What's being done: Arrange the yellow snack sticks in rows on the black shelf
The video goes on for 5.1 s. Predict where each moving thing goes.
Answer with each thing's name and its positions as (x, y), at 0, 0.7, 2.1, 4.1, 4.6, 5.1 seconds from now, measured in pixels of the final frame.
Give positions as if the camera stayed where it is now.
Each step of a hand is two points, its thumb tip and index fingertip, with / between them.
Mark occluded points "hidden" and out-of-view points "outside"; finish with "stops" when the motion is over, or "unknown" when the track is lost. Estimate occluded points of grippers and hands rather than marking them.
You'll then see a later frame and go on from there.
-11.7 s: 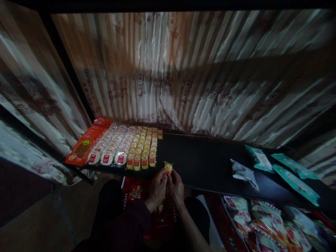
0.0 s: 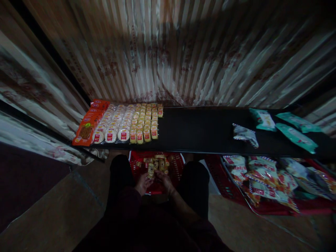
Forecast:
yellow snack stick with red label: (151, 172) (149, 172) (152, 172) hidden (159, 173) (161, 172)
left hand: (148, 173)/(151, 174) (146, 175)/(150, 174) (149, 174)/(149, 170) (151, 176)/(154, 172) (156, 174)/(157, 173) (158, 174)/(159, 172)

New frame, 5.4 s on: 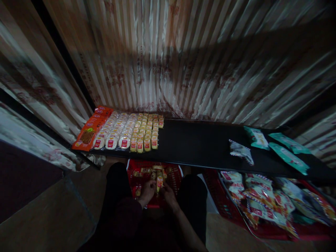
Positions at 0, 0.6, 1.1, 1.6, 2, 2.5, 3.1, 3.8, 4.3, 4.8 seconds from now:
yellow snack stick with red label: (160, 182) (163, 180) (164, 175) (166, 164) (167, 156) (169, 146) (168, 139) (166, 132) (164, 129) (163, 127)
left hand: (155, 186)/(158, 183) (157, 184)/(161, 181) (157, 179)/(162, 177) (160, 169)/(164, 167) (161, 161)/(165, 158) (168, 151)/(166, 146) (168, 145)/(166, 141) (177, 138)/(176, 133) (174, 135)/(174, 131) unknown
right hand: (159, 186)/(156, 183) (163, 184)/(163, 178) (165, 180)/(165, 174) (167, 170)/(167, 164) (168, 161)/(168, 157) (170, 151)/(169, 148) (169, 145)/(169, 141) unknown

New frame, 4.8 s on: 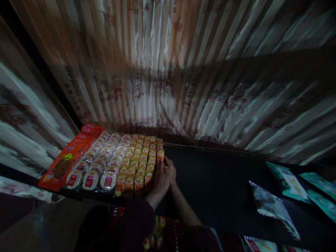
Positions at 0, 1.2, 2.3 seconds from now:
right hand: (163, 164)/(162, 157) (162, 162)/(162, 154) (170, 182)/(167, 173)

